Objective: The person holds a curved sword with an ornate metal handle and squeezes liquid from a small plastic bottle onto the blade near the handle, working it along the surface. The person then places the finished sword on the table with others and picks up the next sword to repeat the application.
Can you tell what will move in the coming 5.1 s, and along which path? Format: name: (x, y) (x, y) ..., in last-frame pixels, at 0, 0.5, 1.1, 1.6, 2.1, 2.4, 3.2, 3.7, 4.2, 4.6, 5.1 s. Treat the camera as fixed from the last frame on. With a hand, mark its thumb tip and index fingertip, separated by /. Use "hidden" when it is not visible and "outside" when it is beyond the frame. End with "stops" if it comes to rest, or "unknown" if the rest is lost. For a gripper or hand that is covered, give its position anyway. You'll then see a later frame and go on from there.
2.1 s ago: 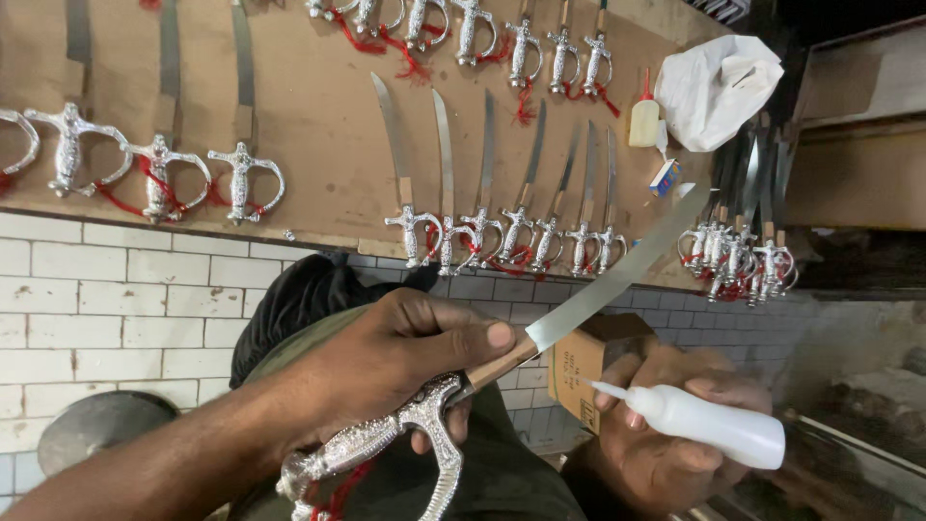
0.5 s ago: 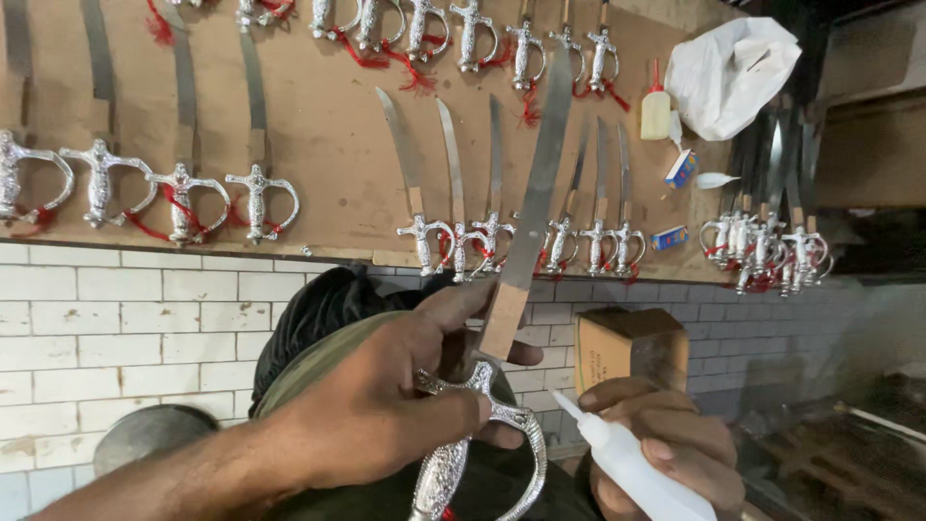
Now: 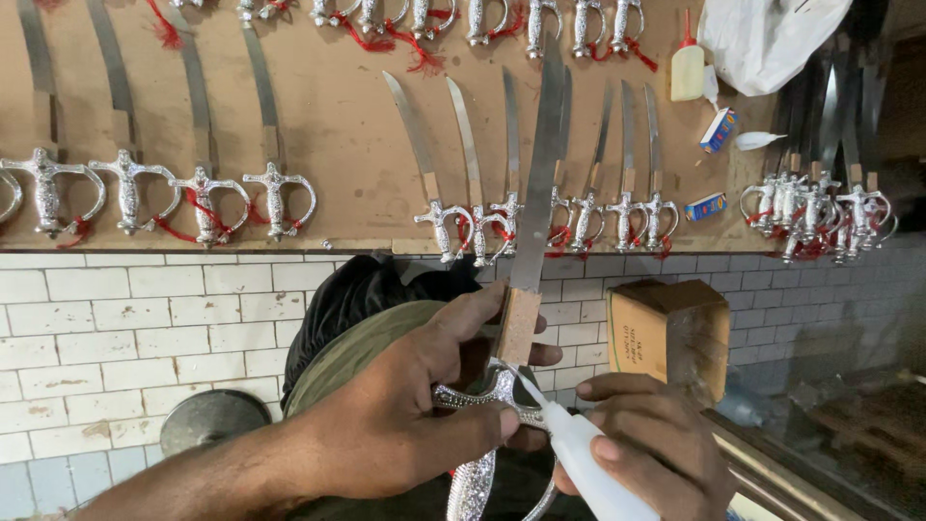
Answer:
white plastic squeeze bottle: (593, 466) (669, 418) (699, 378) (689, 373) (703, 420) (711, 476) (662, 491) (740, 415) (715, 492) (696, 491) (766, 450)
curved sword with ornate silver handle: (518, 327) (436, 208) (376, 180) stops
curved sword with ornate silver handle: (271, 143) (271, 143) (271, 143) (298, 150) (449, 291) (472, 368) (482, 392) (488, 327) (531, 388) (530, 394) (521, 352)
left hand: (508, 421)/(533, 289) (435, 261)/(435, 201) (331, 169)/(291, 123) (324, 187)/(316, 179) (438, 360)/(444, 300) (465, 426)/(477, 364) (470, 437)/(489, 382) (457, 333)/(470, 374) (512, 373)/(503, 427) (512, 385)/(497, 437) (498, 415)/(477, 385)
right hand: (539, 456)/(600, 428) (641, 421)/(702, 388) (671, 383)/(653, 367) (673, 391)/(686, 349) (684, 452)/(717, 386) (665, 467)/(717, 415) (602, 501)/(652, 442) (719, 453)/(721, 379) (694, 518)/(702, 428) (663, 512)/(696, 435) (742, 486)/(767, 411)

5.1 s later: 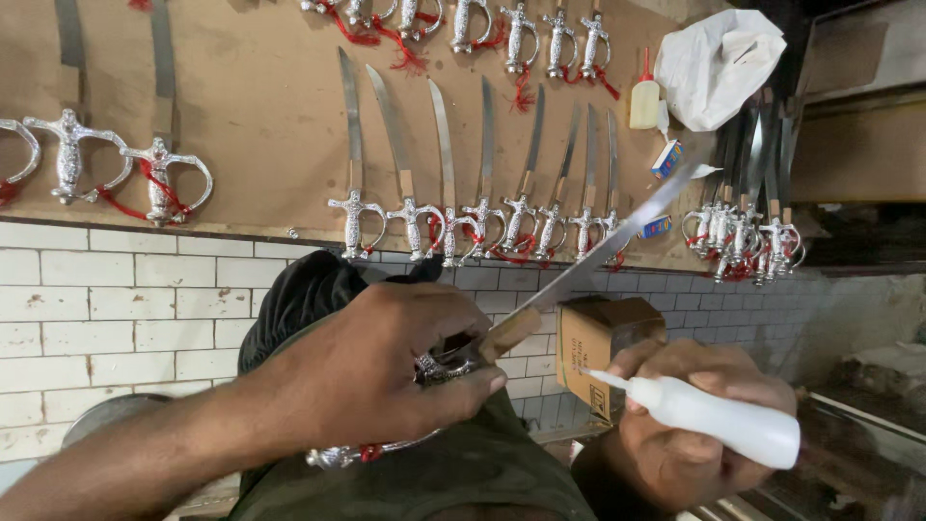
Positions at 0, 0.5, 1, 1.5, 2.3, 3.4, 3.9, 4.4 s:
white plastic squeeze bottle: (716, 420) (637, 400) (724, 396) (625, 443) (602, 446) (651, 350) (647, 345) (676, 408)
curved sword with ornate silver handle: (512, 331) (527, 353) (531, 341) (516, 280) (491, 285) (289, 157) stops
curved sword with ornate silver handle: (162, 119) (162, 119) (162, 119) (162, 119) (162, 119) (153, 117) (196, 123) (410, 297)
left hand: (489, 389)/(467, 364) (485, 398)/(466, 382) (492, 386)/(488, 357) (501, 410)/(518, 316) (469, 393)/(476, 299) (168, 157)/(147, 123) (232, 168)/(236, 139) (409, 337)/(429, 296)
right hand: (697, 451)/(717, 388) (604, 414)/(632, 362) (699, 404)/(726, 351) (580, 441)/(638, 402) (546, 447)/(605, 411) (639, 355)/(639, 329) (636, 355)/(638, 327) (673, 426)/(691, 363)

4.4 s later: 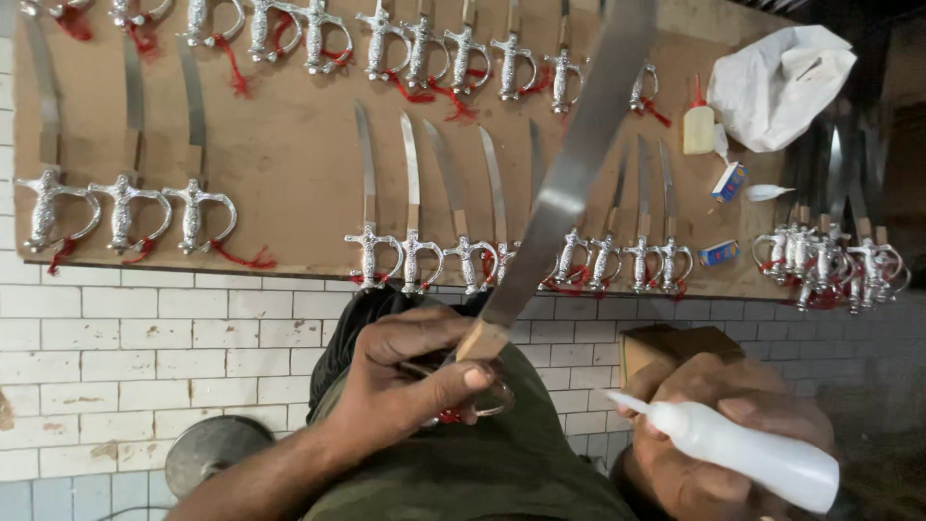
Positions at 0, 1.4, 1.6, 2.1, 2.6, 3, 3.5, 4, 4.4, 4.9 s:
white plastic squeeze bottle: (745, 452) (768, 422) (770, 431) (746, 494) (781, 486) (815, 442) (752, 459) (784, 449) (752, 485) (608, 476)
curved sword with ornate silver handle: (482, 343) (525, 320) (544, 373) (586, 401) (590, 405) (581, 397) (604, 413) (594, 406) (562, 324) (553, 333)
left hand: (478, 375)/(495, 337) (494, 337)/(524, 347) (527, 365)/(548, 371) (561, 394)/(583, 396) (559, 405)/(581, 405) (551, 444)/(568, 387) (540, 494)/(578, 355) (556, 450)/(573, 350) (546, 419)/(532, 283) (538, 435)/(529, 293)
right hand: (743, 469)/(758, 406) (749, 458)/(756, 385) (774, 480)/(770, 400) outside/(741, 438) (747, 497)/(783, 435) (813, 484)/(824, 410) (731, 482)/(745, 422) (752, 465)/(792, 414) (721, 491)/(772, 447) (560, 464)/(619, 445)

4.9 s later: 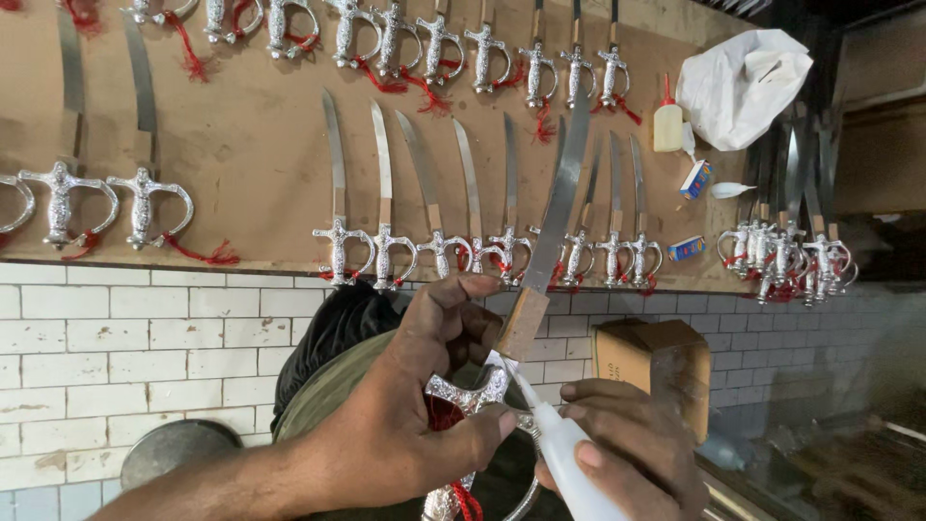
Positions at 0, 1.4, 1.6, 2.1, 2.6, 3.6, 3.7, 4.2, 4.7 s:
white plastic squeeze bottle: (576, 466) (682, 358) (682, 349) (656, 354) outside outside outside (776, 476) outside
curved sword with ornate silver handle: (522, 324) (289, 201) stops
curved sword with ornate silver handle: (143, 148) (143, 148) (135, 151) (275, 223) (518, 421) (580, 487) (580, 485) (537, 408) (443, 515)
left hand: (506, 427)/(498, 282) (176, 162)/(126, 135) (164, 175)/(112, 151) (294, 266)/(300, 244) (513, 491)/(514, 416) (574, 517)/(577, 468) (573, 516)/(575, 467) (515, 411)/(534, 429) (430, 512)/outside
right hand: (529, 456)/(587, 434) (676, 332)/(631, 348) (680, 330)/(635, 334) (659, 391)/(653, 341) outside/(788, 469) outside/(750, 501) outside/(739, 493) outside/(762, 442) outside

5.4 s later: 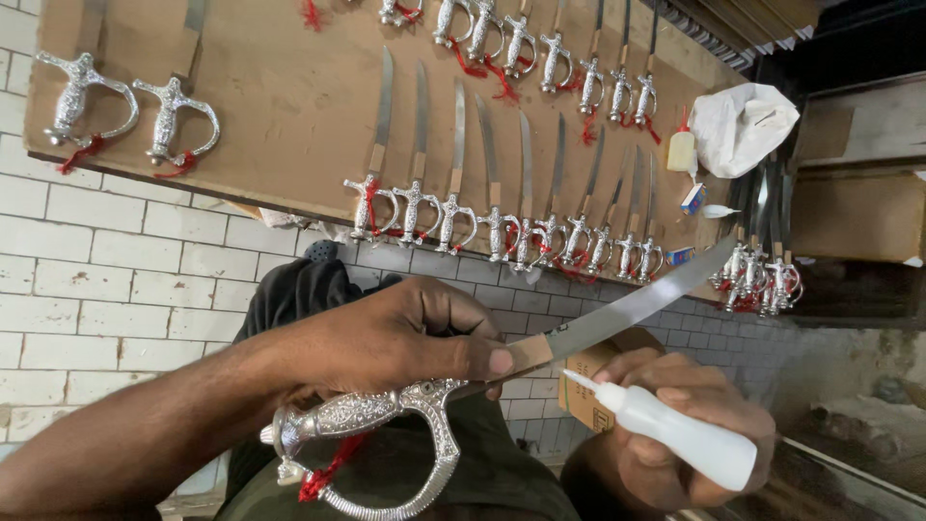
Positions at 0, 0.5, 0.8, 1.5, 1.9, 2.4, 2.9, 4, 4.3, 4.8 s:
white plastic squeeze bottle: (677, 436) (669, 353) (651, 353) (628, 358) (684, 350) (580, 388) (533, 380) (540, 288) (551, 284) (571, 273)
curved sword with ornate silver handle: (521, 356) (440, 228) (447, 273) (499, 275) (511, 245) (489, 238) (483, 235) (287, 104) stops
curved sword with ornate silver handle: (185, 52) (185, 52) (185, 52) (185, 52) (185, 52) (185, 52) (185, 52) (185, 52) (173, 55) (297, 75)
left hand: (504, 365)/(491, 395) (430, 262)/(441, 215) (458, 298)/(470, 206) (459, 313)/(504, 216) (476, 289)/(482, 193) (479, 332)/(446, 175) (469, 335)/(381, 135) (309, 115)/(256, 38) (166, 72)/(108, 5) (268, 123)/(276, 98)
right hand: (652, 443)/(693, 394) (664, 384)/(671, 335) (630, 376)/(645, 332) (587, 355)/(635, 322) (663, 360)/(693, 318) (532, 383)/(593, 346) (478, 375)/(541, 337) (540, 299)/(538, 272) (548, 288)/(552, 263) (565, 285)/(569, 264)

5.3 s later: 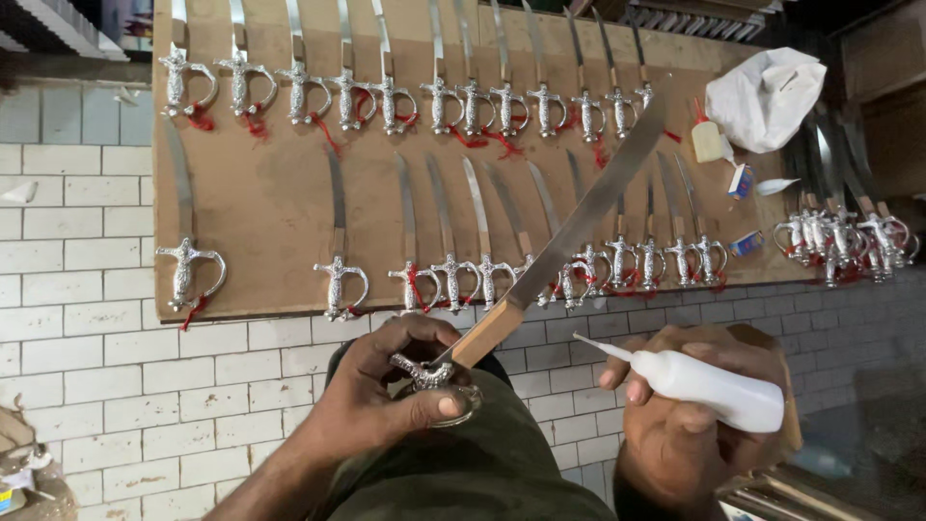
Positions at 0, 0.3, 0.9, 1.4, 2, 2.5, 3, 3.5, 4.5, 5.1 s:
white plastic squeeze bottle: (706, 389) (677, 404) (656, 419) (667, 378) (629, 392) (692, 384) (670, 381) (637, 403) (623, 452) (598, 459)
curved sword with ornate silver handle: (485, 334) (485, 363) (488, 376) (474, 334) (517, 357) (506, 343) (508, 332) (521, 355) (514, 305) (525, 322)
left hand: (452, 399)/(456, 350) (463, 395)/(467, 384) (464, 406)/(472, 387) (456, 366)/(434, 348) (487, 394)/(460, 382) (477, 379)/(458, 363) (482, 344)/(486, 381) (501, 366)/(502, 404) (513, 417)/(520, 338) (520, 445)/(530, 357)
right hand: (696, 412)/(696, 359) (646, 420)/(665, 368) (614, 427)/(652, 379) (647, 395)/(663, 351) (594, 407)/(629, 364) (650, 383)/(693, 352) (661, 406)/(663, 362) (608, 418)/(630, 380) (578, 443)/(634, 414) (550, 453)/(594, 425)

